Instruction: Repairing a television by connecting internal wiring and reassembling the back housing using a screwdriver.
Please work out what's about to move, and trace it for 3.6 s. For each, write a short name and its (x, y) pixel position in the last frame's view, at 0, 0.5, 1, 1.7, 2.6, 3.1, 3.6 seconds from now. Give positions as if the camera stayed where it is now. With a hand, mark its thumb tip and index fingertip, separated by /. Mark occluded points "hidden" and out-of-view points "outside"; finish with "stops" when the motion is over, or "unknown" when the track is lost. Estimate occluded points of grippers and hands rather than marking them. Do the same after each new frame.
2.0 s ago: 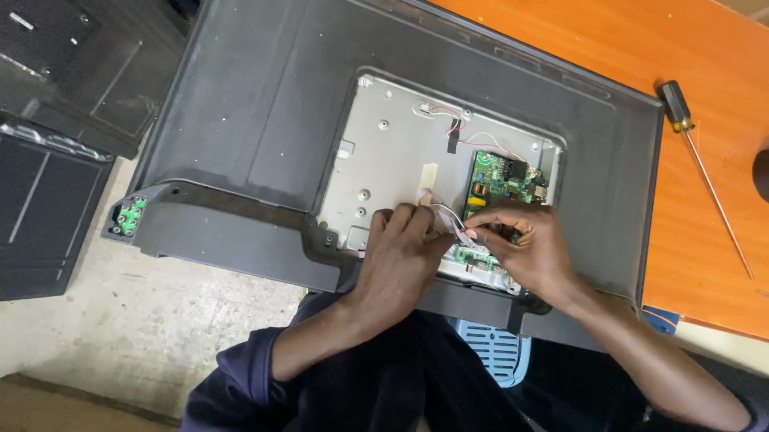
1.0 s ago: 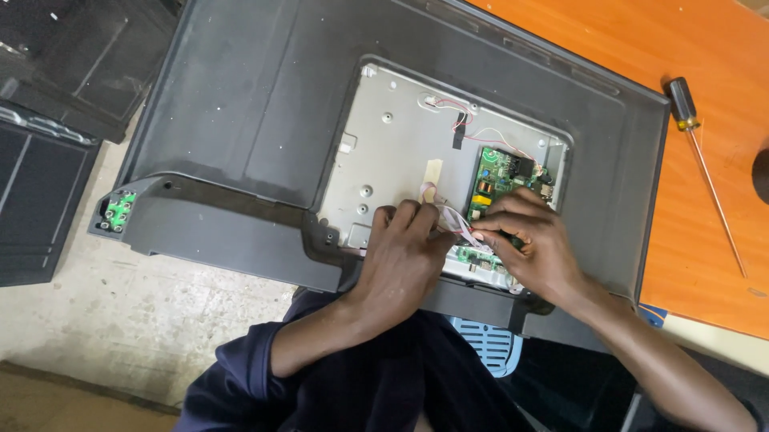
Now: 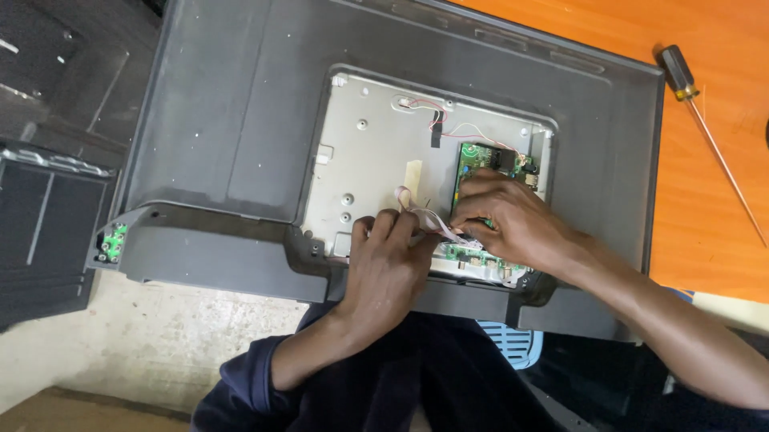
bundle of white and red wires: (435, 223) (453, 229) (454, 230) (436, 220) stops
left hand: (424, 247)/(435, 245) (436, 250)/(458, 224) (448, 251)/(457, 212) (531, 322)/(542, 299) unknown
right hand: (460, 225)/(451, 229) (493, 215)/(477, 210) (530, 287)/(523, 268) (524, 342)/(534, 289) outside/(617, 425) outside outside

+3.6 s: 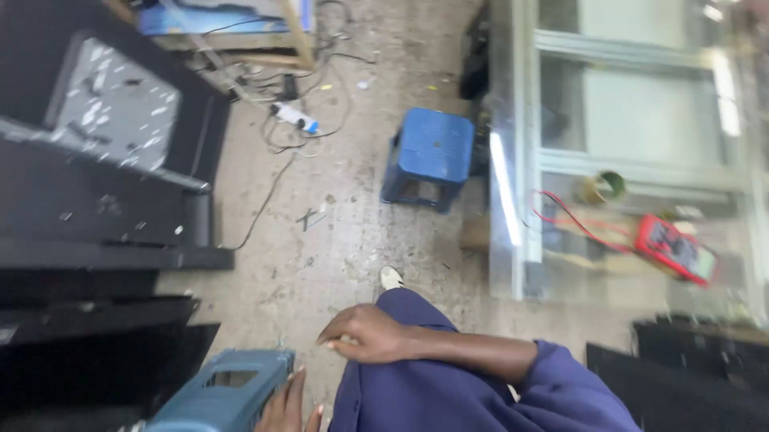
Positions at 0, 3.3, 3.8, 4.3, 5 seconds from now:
left hand: (323, 395)/(307, 370) outside outside outside outside
right hand: (326, 342)/(317, 343) outside outside outside outside

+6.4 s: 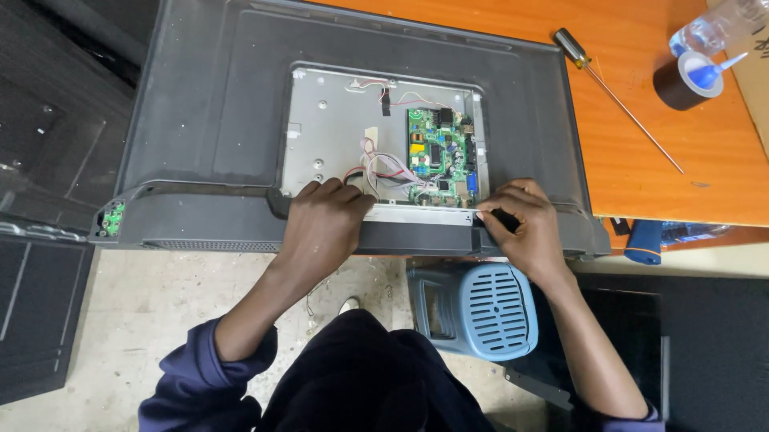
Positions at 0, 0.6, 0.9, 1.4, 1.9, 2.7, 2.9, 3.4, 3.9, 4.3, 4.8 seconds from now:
silver metal bracket strip: (406, 215) (410, 210) (409, 210) (409, 210) (401, 206) (395, 205) stops
left hand: (352, 203)/(367, 207) (365, 200)/(367, 201) (366, 203)/(366, 206) (362, 202)/(365, 204) (339, 198)/(344, 193) (329, 195)/(327, 205) (330, 196)/(326, 203) (311, 201)/(315, 205) (299, 200)/(304, 212) (290, 202)/(297, 210) (300, 194)/(304, 204)
right hand: (480, 213)/(478, 210) (483, 211)/(486, 204) (482, 206)/(482, 203) (482, 207)/(481, 203) (478, 203)/(481, 202) (469, 203)/(476, 204) (466, 202)/(478, 206) (474, 205)/(477, 206) (470, 211)/(479, 211) stops

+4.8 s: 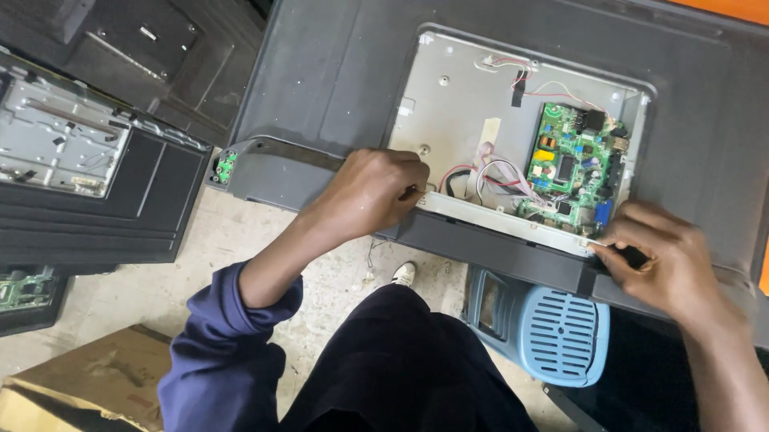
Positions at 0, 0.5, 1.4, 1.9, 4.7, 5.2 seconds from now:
right hand: (597, 246)/(605, 249) (596, 249)/(610, 251) (600, 235)/(613, 250) (598, 236)/(606, 245) outside outside

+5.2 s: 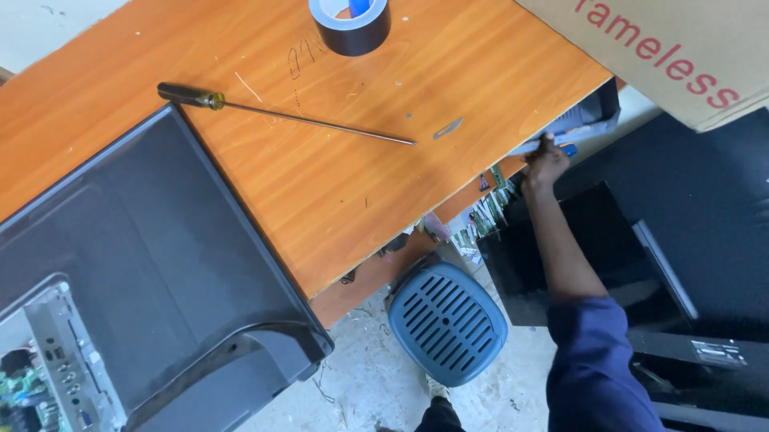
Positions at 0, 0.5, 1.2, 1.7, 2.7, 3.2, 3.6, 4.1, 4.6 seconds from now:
black plastic vented back cover: (574, 120) (580, 349) outside outside outside outside outside outside outside
right hand: (557, 144)/(546, 154) (619, 412)/(608, 420) outside outside outside unknown

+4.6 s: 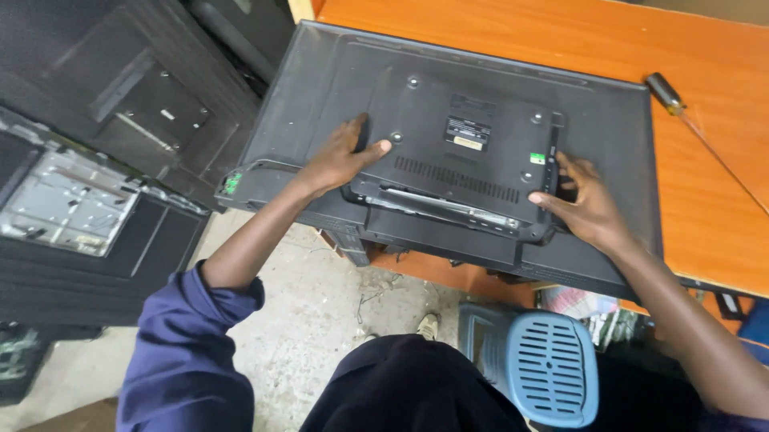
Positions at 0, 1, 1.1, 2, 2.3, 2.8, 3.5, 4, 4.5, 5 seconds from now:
black plastic vented back cover: (457, 150) (456, 155) (456, 155) (459, 149) (465, 146) (465, 145) (457, 152) (466, 133) (467, 107) (471, 124)
left hand: (388, 143)/(364, 115) (376, 174)/(371, 130) (377, 175)/(372, 131) (383, 191)/(372, 135) (384, 177)/(373, 128) (378, 176)/(376, 128) (408, 122)/(414, 74) (415, 115)/(418, 71) (431, 59)/(431, 45) (482, 61)/(476, 86)
right hand: (533, 201)/(560, 155) (532, 195)/(553, 159) (530, 196)/(551, 161) (541, 229)/(547, 160) (554, 218)/(560, 154) (542, 220)/(548, 152) (542, 153)/(542, 107) (542, 141)/(540, 99) (554, 112)/(546, 100) (566, 107)/(559, 100)

